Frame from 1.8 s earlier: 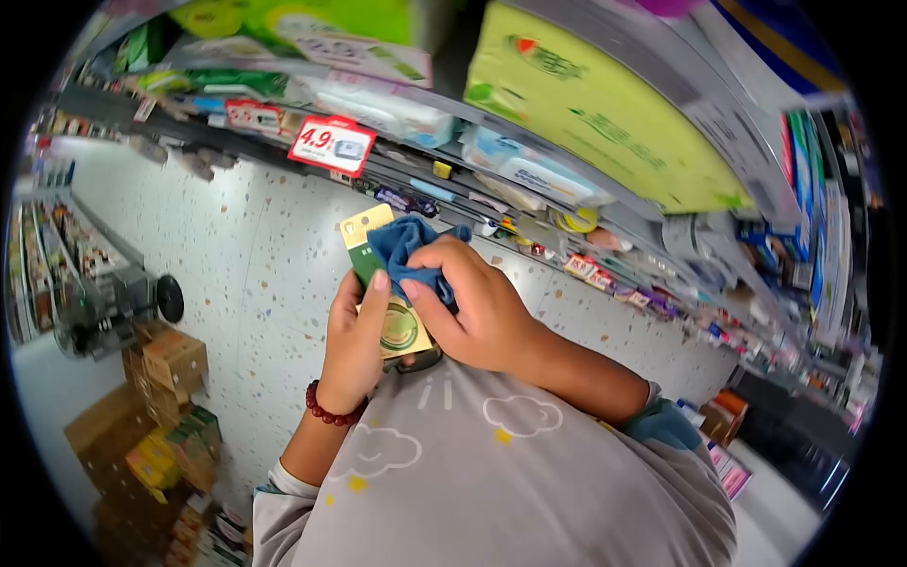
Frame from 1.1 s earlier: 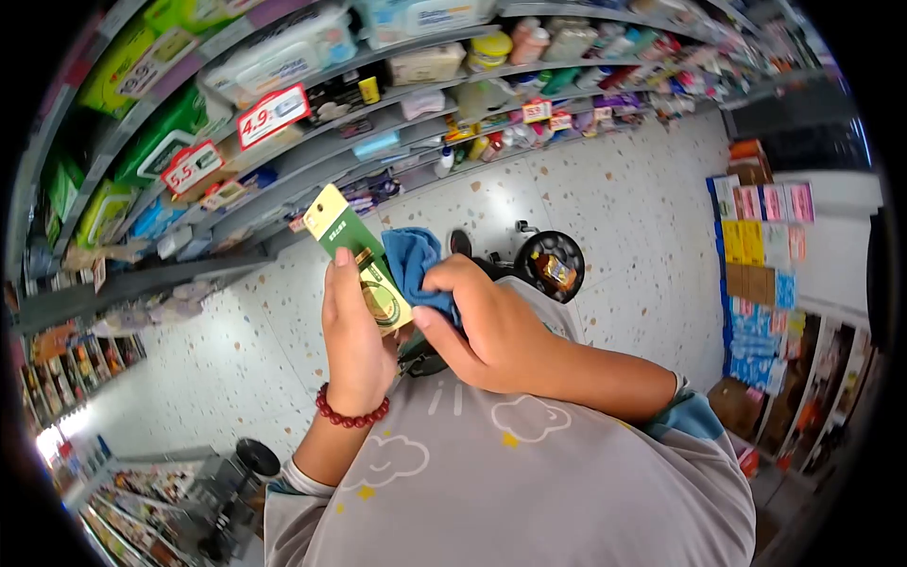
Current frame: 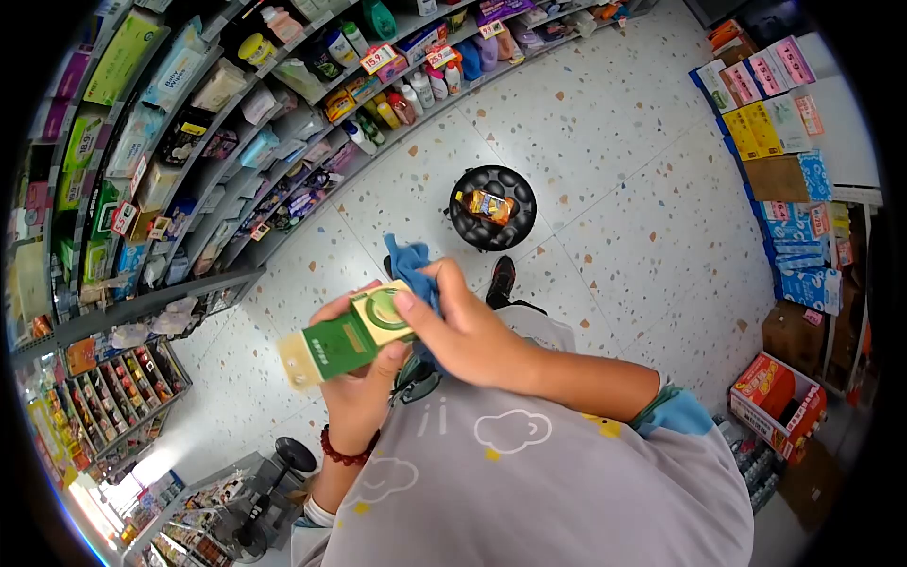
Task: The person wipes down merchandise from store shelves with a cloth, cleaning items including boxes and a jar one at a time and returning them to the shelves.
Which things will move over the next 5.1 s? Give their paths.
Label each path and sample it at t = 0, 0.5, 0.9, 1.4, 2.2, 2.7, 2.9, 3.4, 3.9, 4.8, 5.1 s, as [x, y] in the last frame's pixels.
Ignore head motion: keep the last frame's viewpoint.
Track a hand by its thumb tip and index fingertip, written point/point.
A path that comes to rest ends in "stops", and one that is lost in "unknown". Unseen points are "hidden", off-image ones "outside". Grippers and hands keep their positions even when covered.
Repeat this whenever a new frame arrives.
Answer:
green and gold box with hang tab: [351, 335] [397, 340] [450, 357] [451, 354] [446, 320] [447, 306] [438, 293] [433, 320] [418, 339] [376, 342] [410, 280]
blue cloth: [414, 276] [473, 323] [483, 316] [492, 300] [500, 333] [478, 319] [473, 338] [466, 318] [460, 313] [490, 342] [498, 345]
left hand: [399, 344]/[346, 295] [449, 347]/[391, 299] [422, 344]/[442, 315] [437, 348]/[434, 314] [433, 339]/[482, 292] [418, 316]/[480, 282] [409, 311]/[474, 289] [406, 323]/[459, 287] [388, 356]/[434, 292] [401, 355]/[360, 257] [454, 311]/[416, 249]
right hand: [400, 303]/[412, 288] [454, 297]/[446, 290] [472, 268]/[477, 280] [492, 331]/[496, 313] [518, 332]/[511, 301] [484, 350]/[493, 320] [474, 388]/[482, 371] [485, 365]/[489, 349] [479, 360]/[485, 328] [480, 341]/[480, 318] [487, 289]/[465, 290]

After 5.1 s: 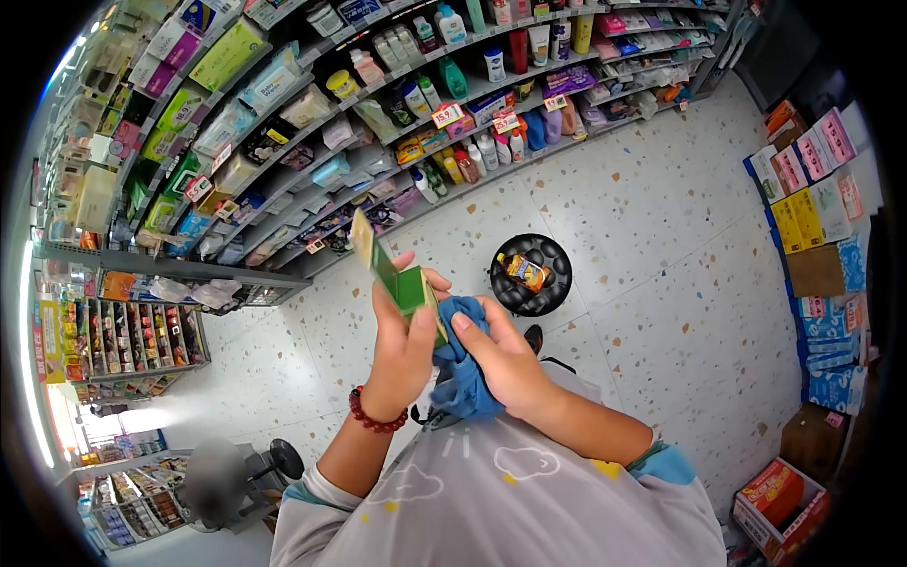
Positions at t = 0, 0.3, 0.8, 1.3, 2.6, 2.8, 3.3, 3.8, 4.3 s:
green and gold box with hang tab: [398, 281] [453, 346] [442, 343] [405, 248] [364, 204] [352, 217] [344, 214] [295, 278] [257, 227]
blue cloth: [463, 360] [469, 279] [449, 276] [417, 232] [354, 235] [337, 254] [344, 239] [301, 223] [313, 260]
left hand: [422, 309]/[411, 262] [416, 304]/[463, 301] [416, 300]/[475, 321] [397, 256]/[419, 230] [316, 222]/[371, 217] [306, 227]/[357, 216] [292, 225]/[349, 214] [265, 233]/[313, 225] [237, 222]/[259, 212]
right hand: [462, 309]/[449, 310] [478, 324]/[466, 303] [457, 324]/[449, 301] [418, 265]/[421, 242] [331, 293]/[323, 269] [346, 297]/[336, 273] [332, 289]/[328, 267] [291, 270]/[281, 248] [298, 265]/[322, 255]

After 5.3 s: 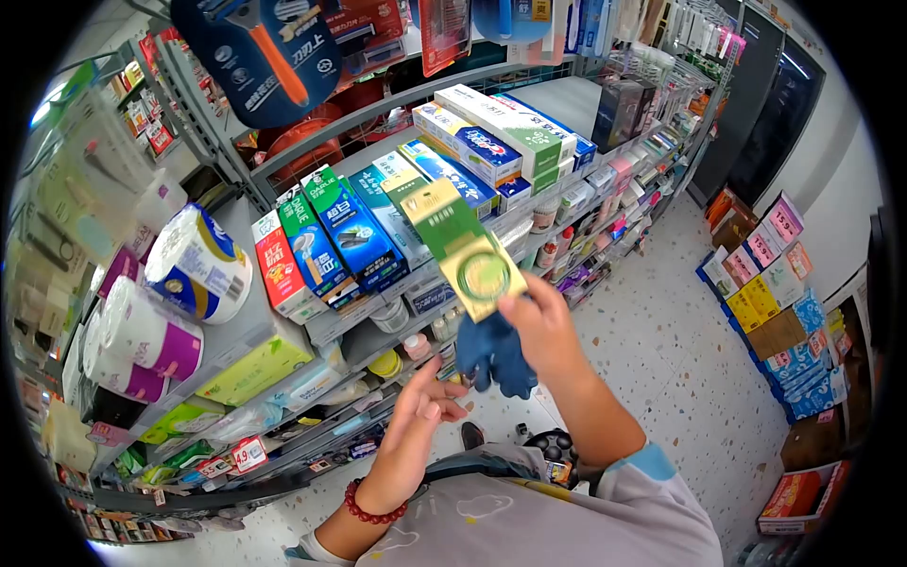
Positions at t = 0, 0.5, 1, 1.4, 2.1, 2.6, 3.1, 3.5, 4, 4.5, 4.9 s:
green and gold box with hang tab: [461, 247] [422, 193] [426, 198] [426, 198] [426, 198] [426, 198] [426, 184] [274, 248] [271, 248] [279, 259] [279, 259]
blue cloth: [495, 354] [456, 280] [410, 449] [451, 531] [479, 491] [424, 486] [402, 492] [400, 505] [396, 517] [357, 497] [483, 463]
left hand: [432, 404]/[436, 357] [418, 393]/[423, 358] [406, 448]/[428, 440] [448, 548]/[455, 515] [474, 516]/[476, 466] [429, 504]/[417, 473] [409, 508]/[394, 480] [408, 523]/[393, 495] [403, 534]/[391, 509] [371, 512]/[351, 487] [423, 461]/[430, 445]
right hand: [496, 296]/[484, 285] [453, 209]/[441, 238] [415, 456]/[422, 438] [474, 503]/[434, 509] [488, 468]/[461, 466] [421, 224]/[466, 175] [417, 219]/[449, 194] [274, 291]/[301, 250] [269, 297]/[303, 226] [391, 496]/[384, 444] [506, 447]/[475, 447]

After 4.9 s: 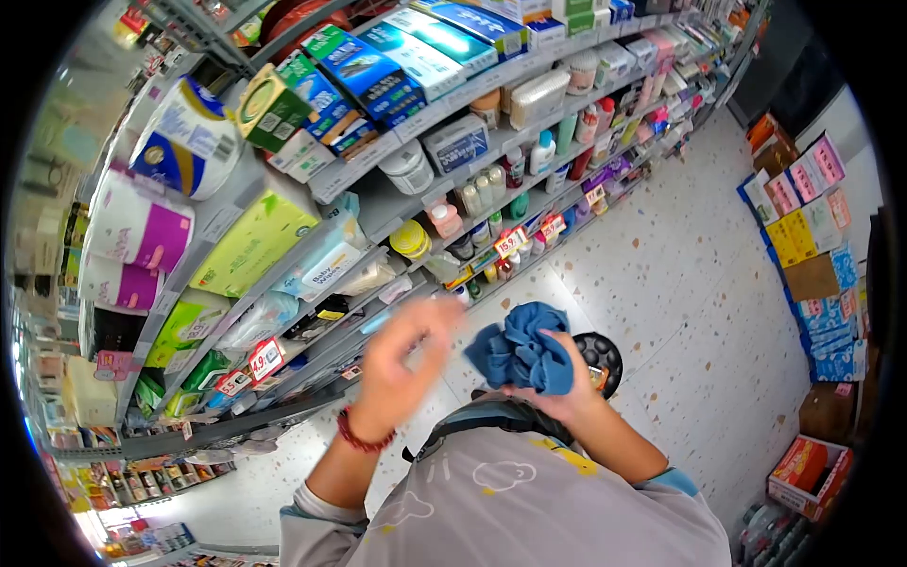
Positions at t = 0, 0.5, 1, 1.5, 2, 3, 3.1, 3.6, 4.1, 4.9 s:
blue cloth: [522, 350] [522, 357] [496, 332] [425, 381] [436, 416] [423, 484] [430, 503] [564, 511] [646, 492] [592, 531]
white jar with green label: [407, 167] [402, 166] [452, 319] [386, 365] [403, 411] [389, 485] [395, 484] [530, 489] [586, 508] [569, 551]
left hand: [449, 340]/[457, 319] [426, 175]/[381, 157] [462, 325]/[453, 296] [393, 366]/[390, 341] [415, 429]/[391, 386] [391, 493]/[396, 458] [399, 489]/[416, 455] [507, 483]/[537, 445] [594, 507]/[590, 487] [535, 552]/[565, 516]
right hand: [548, 331]/[512, 331] [543, 332]/[506, 337] [503, 325]/[510, 292] [430, 373]/[432, 336] [434, 400]/[446, 372] [421, 494]/[424, 456] [437, 512]/[427, 481] [559, 514]/[577, 483] [628, 502]/[645, 468] [592, 529]/[591, 515]

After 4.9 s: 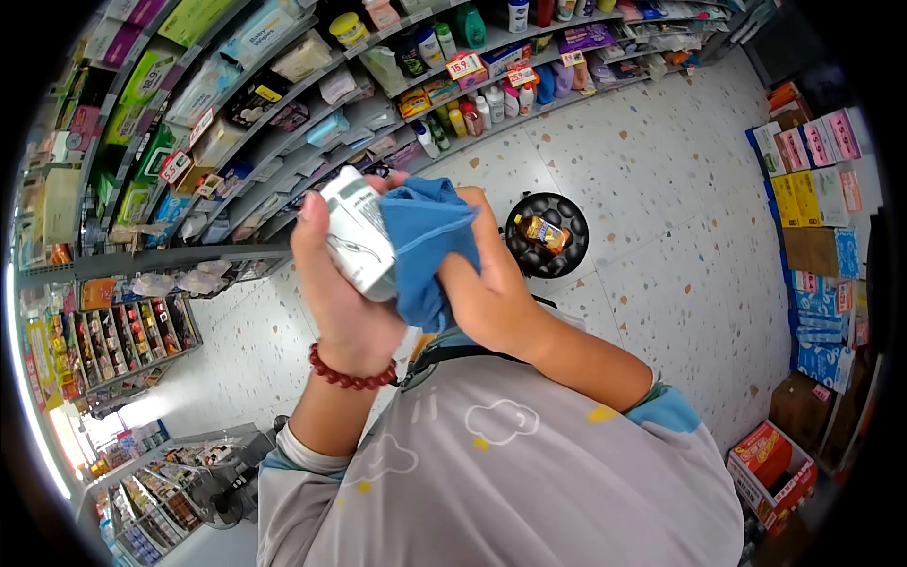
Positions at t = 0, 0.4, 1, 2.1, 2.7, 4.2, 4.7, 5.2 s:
blue cloth: [428, 248] [446, 282] [429, 229] [430, 264] [435, 281] [436, 280] [448, 280] [433, 298]
white jar with green label: [359, 234] [380, 255] [372, 231] [395, 245] [392, 267] [387, 265] [406, 255] [391, 267]
left hand: [299, 201]/[372, 177] [341, 251]/[354, 191] [388, 206]/[410, 203] [357, 218]/[425, 211] [385, 267]/[421, 249] [392, 272]/[402, 244] [372, 268]/[407, 243] [357, 265]/[407, 229]
right hand: [429, 245]/[422, 202] [447, 215]/[415, 202] [423, 262]/[431, 221] [435, 295]/[444, 234] [425, 324]/[437, 268] [427, 315]/[427, 268] [439, 308]/[454, 253] [436, 322]/[455, 252]

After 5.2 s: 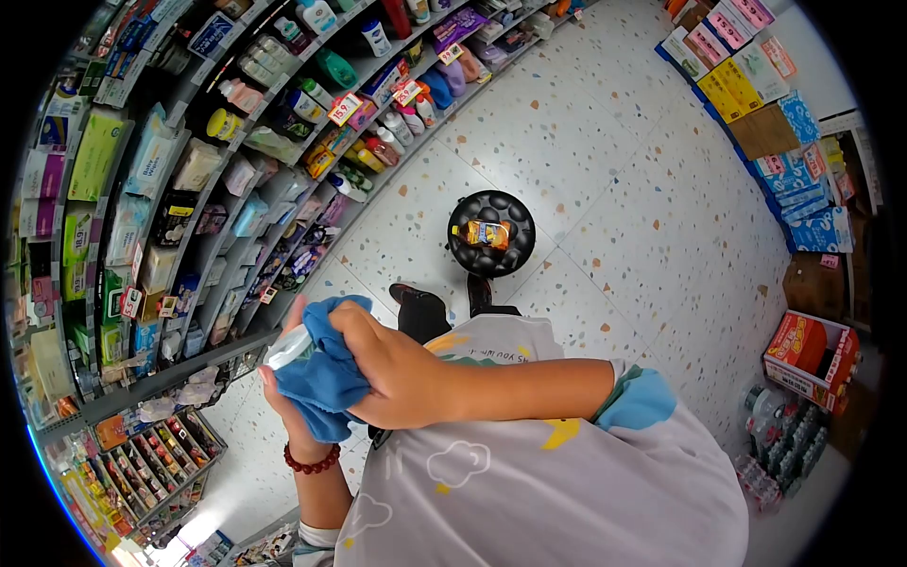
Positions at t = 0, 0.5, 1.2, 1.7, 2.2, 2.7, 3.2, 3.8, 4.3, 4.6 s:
blue cloth: [323, 369] [338, 337] [352, 310] [392, 311] [323, 306] [385, 207] [289, 248] [223, 167] [195, 157] [197, 161]
white jar with green label: [291, 349] [298, 353] [316, 352] [360, 370] [337, 338] [311, 300] [274, 235] [208, 93] hidden hidden
left hand: [254, 361]/[299, 307] [303, 363]/[315, 318] [355, 357]/[321, 310] [405, 357]/[356, 320] [391, 321]/[364, 278] [297, 297]/[321, 247] [238, 235]/[274, 212] [204, 127]/[243, 113] [195, 117]/[218, 115] [198, 122]/[219, 120]
right hand: [338, 386]/[324, 322] [334, 340]/[319, 290] [353, 335]/[334, 306] [369, 296]/[346, 290] [386, 375]/[336, 354] [390, 239]/[379, 190] [293, 273]/[289, 211] [192, 107]/[217, 83] unknown

